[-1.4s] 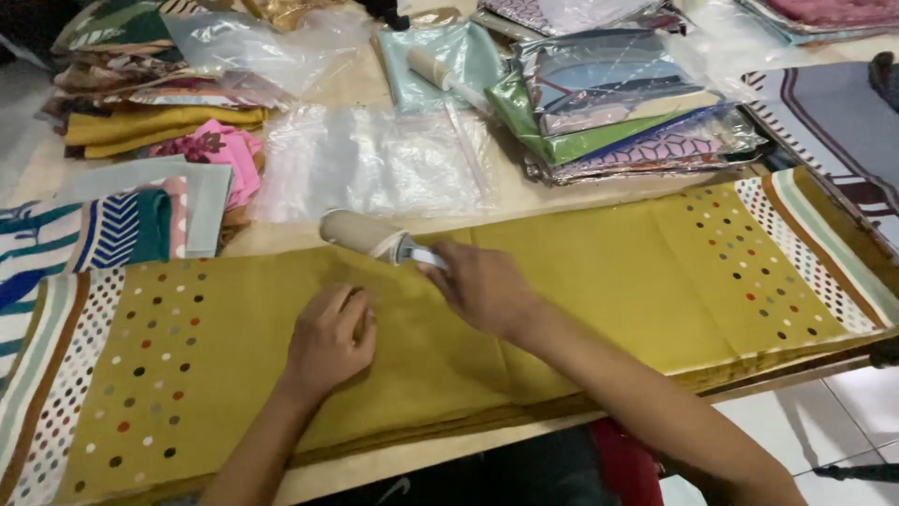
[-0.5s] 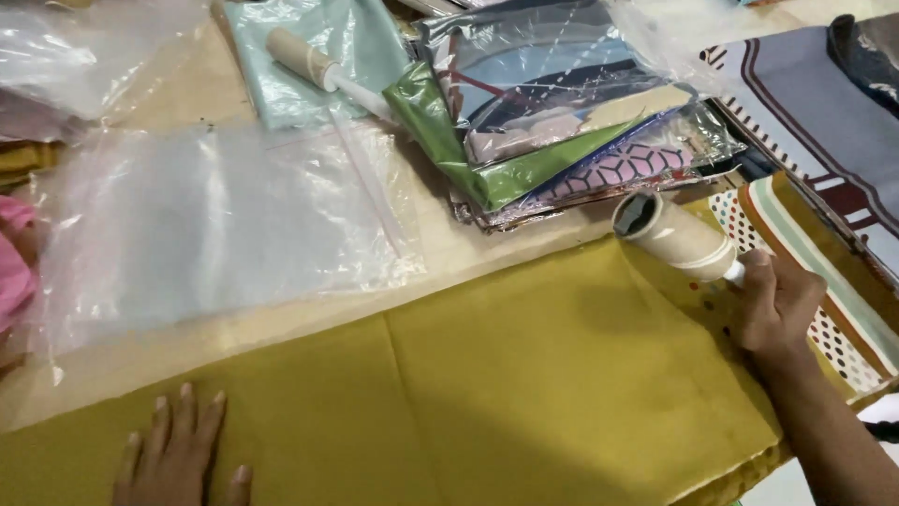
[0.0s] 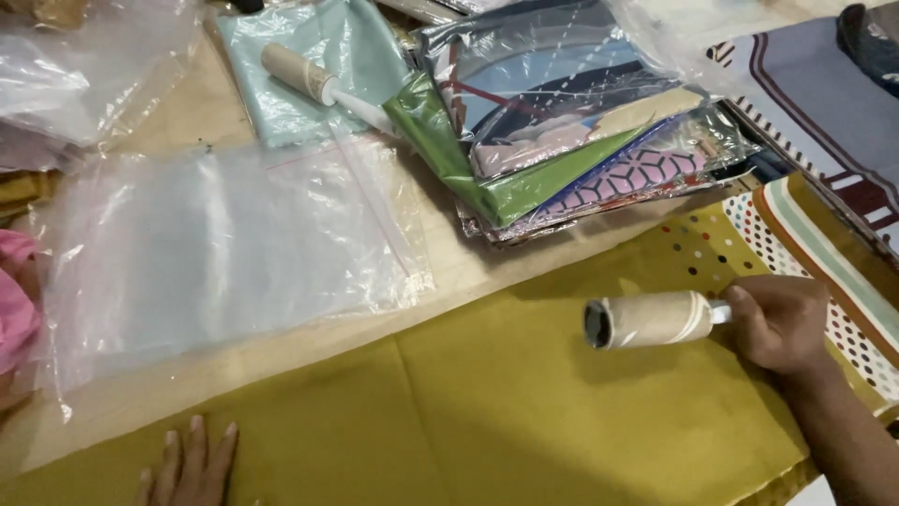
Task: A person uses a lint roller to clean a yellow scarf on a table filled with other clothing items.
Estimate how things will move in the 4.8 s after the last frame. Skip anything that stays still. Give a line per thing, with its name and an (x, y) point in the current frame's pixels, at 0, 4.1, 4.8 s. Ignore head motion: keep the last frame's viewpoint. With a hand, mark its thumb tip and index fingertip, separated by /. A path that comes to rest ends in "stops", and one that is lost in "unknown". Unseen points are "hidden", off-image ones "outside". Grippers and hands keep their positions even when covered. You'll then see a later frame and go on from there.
lint roller with white handle: (657, 319) (818, 453) (692, 310)
left hand: (233, 467)/(230, 423) (257, 474)/(228, 408) outside/(210, 443)
right hand: (733, 291)/(725, 323) outside (749, 367)/(757, 342)

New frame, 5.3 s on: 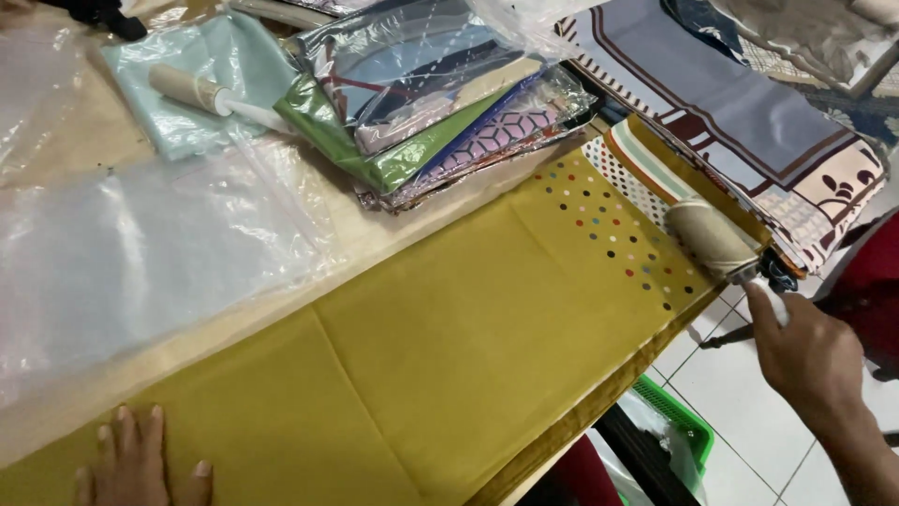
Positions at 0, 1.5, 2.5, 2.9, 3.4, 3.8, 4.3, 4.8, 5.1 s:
lint roller with white handle: (722, 250) (413, 256) (405, 263) (436, 294) (420, 296) (407, 254) (445, 330) (405, 248) (408, 259)
left hand: (208, 466)/(154, 409) (508, 480)/(534, 439) (505, 466)/(535, 432) (512, 472)/(534, 435) (513, 466)/(538, 430) (509, 473)/(533, 442) (504, 476)/(529, 440) stops
right hand: (747, 296)/(779, 333) (463, 214)/(491, 232) (469, 225)/(482, 248) (483, 230)/(490, 251) (467, 235)/(491, 255) (470, 218)/(480, 231) (470, 250)/(484, 261) (467, 210)/(481, 236) (469, 216)/(483, 237)

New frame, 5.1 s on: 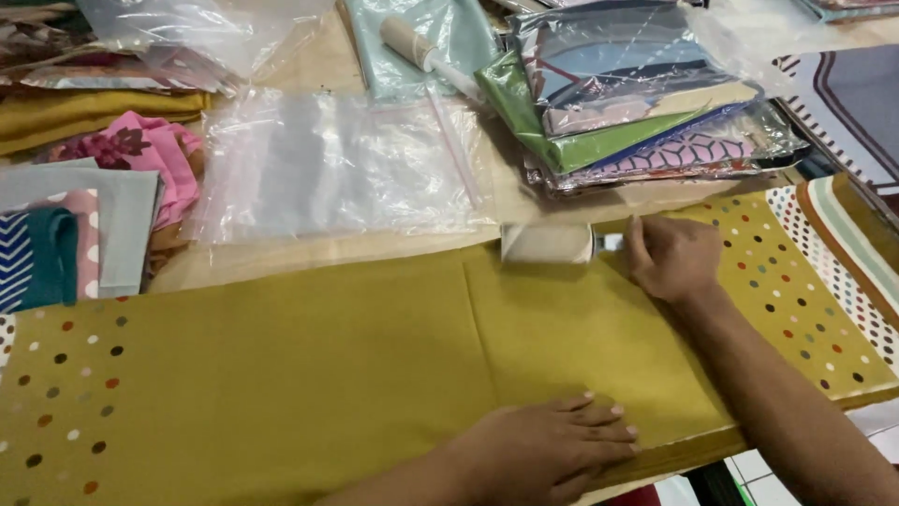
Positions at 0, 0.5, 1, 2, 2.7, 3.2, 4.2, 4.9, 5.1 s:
lint roller with white handle: (556, 243) (585, 326) (560, 276) (563, 298) (534, 232) (521, 331) (554, 304) (563, 299) (562, 306)
right hand: (632, 221)/(634, 247) (650, 255)/(642, 270) (631, 232)/(642, 262) (632, 243)/(642, 270) (612, 227)/(622, 244) (579, 290)/(588, 282) (613, 254)/(627, 276) (624, 247)/(624, 264) (624, 251)/(638, 277)

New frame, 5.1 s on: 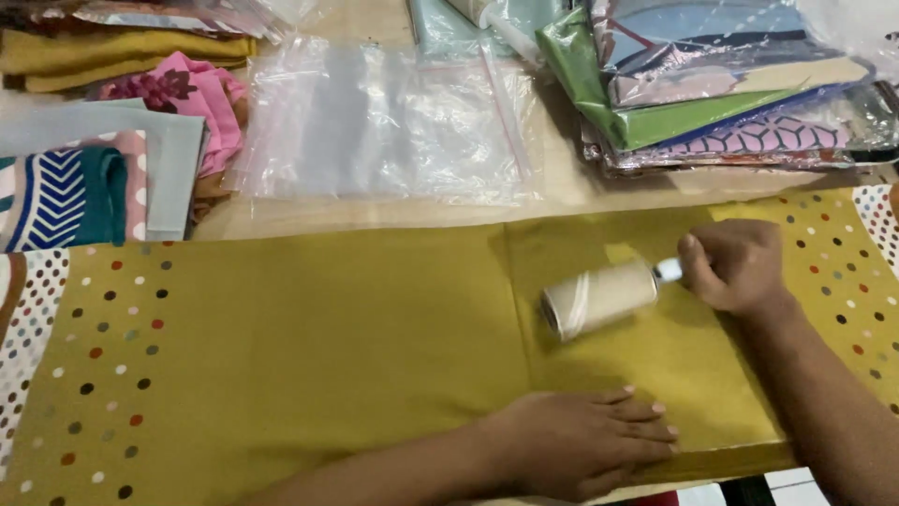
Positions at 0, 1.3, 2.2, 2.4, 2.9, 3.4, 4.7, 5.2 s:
lint roller with white handle: (608, 295) (611, 310) (603, 231) (599, 257) (594, 326) (558, 241) (576, 275) (569, 245)
right hand: (689, 244)/(699, 274) (684, 244)/(690, 275) (699, 219)/(685, 238) (684, 224)/(690, 248) (677, 268)/(674, 279) (652, 236)/(664, 259) (670, 240)/(675, 273) (662, 228)/(661, 258)

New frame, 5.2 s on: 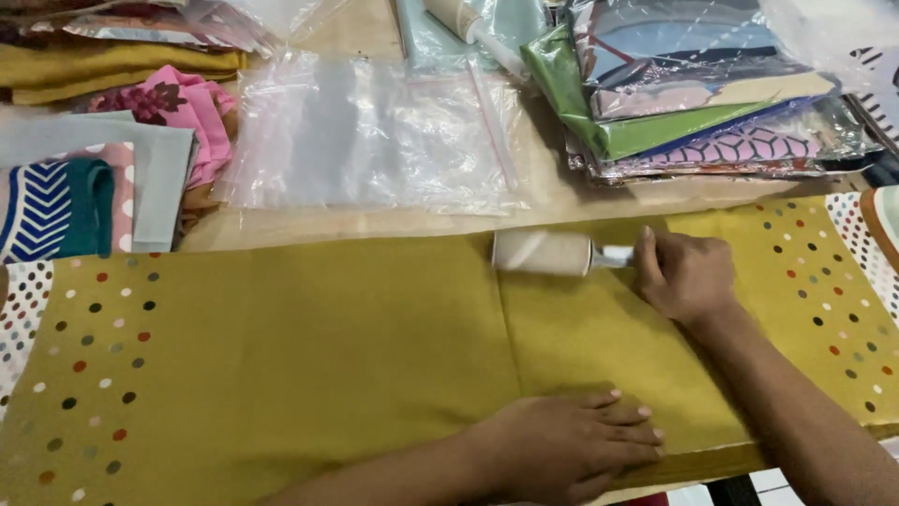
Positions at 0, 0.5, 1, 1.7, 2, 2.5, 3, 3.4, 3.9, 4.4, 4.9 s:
lint roller with white handle: (555, 253) (582, 327) (573, 229) (570, 284) (570, 247) (566, 272) (576, 312) (580, 313) (570, 250) (578, 318) (577, 250)
left hand: (624, 478)/(661, 455) (621, 480)/(664, 458) (621, 478)/(662, 456) (627, 477)/(665, 455) (628, 478)/(662, 456) (627, 475)/(662, 456) (617, 472)/(657, 455) (605, 467)/(658, 459) (623, 470)/(658, 452) stops
right hand: (644, 235)/(644, 265) (656, 258)/(666, 288) (670, 226)/(675, 266) (656, 246)/(659, 275) (664, 231)/(658, 264) (653, 240)/(657, 272) (663, 253)/(666, 281) (661, 252)/(673, 283) (663, 234)/(665, 268) (654, 254)/(665, 284) (671, 229)/(678, 266)

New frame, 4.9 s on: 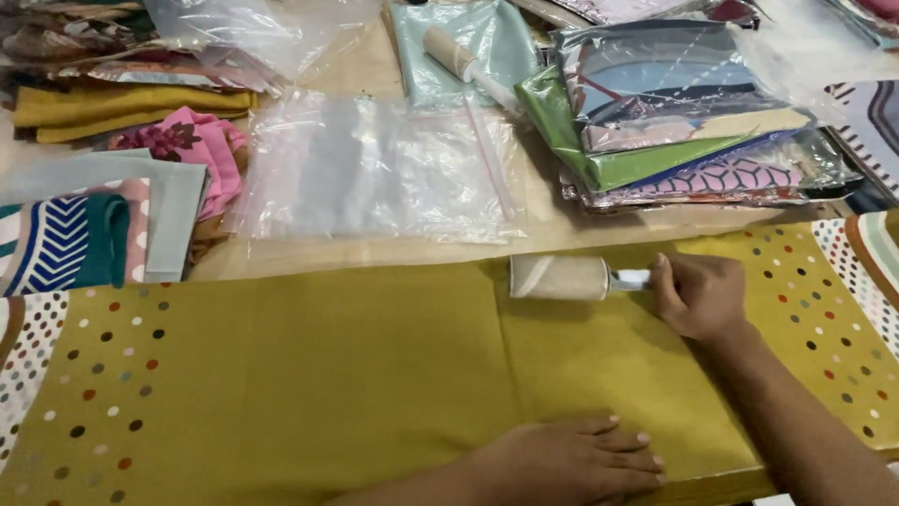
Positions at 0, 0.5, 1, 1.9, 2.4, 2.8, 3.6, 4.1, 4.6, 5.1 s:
lint roller with white handle: (572, 278) (583, 322) (570, 323) (588, 298) (603, 283) (589, 245) (576, 364) (567, 256) (581, 359) (567, 271)
left hand: (620, 502)/(657, 482) (603, 481)/(643, 471) (606, 499)/(650, 481) (608, 497)/(658, 485) outside/(656, 485) stops
right hand: (661, 259)/(669, 295) (657, 269)/(661, 307) (646, 271)/(658, 309) (665, 264)/(675, 300) (685, 253)/(683, 280) (677, 246)/(679, 271) (645, 293)/(639, 312) (659, 255)/(663, 289) (647, 287)/(644, 311) (658, 259)/(656, 291)

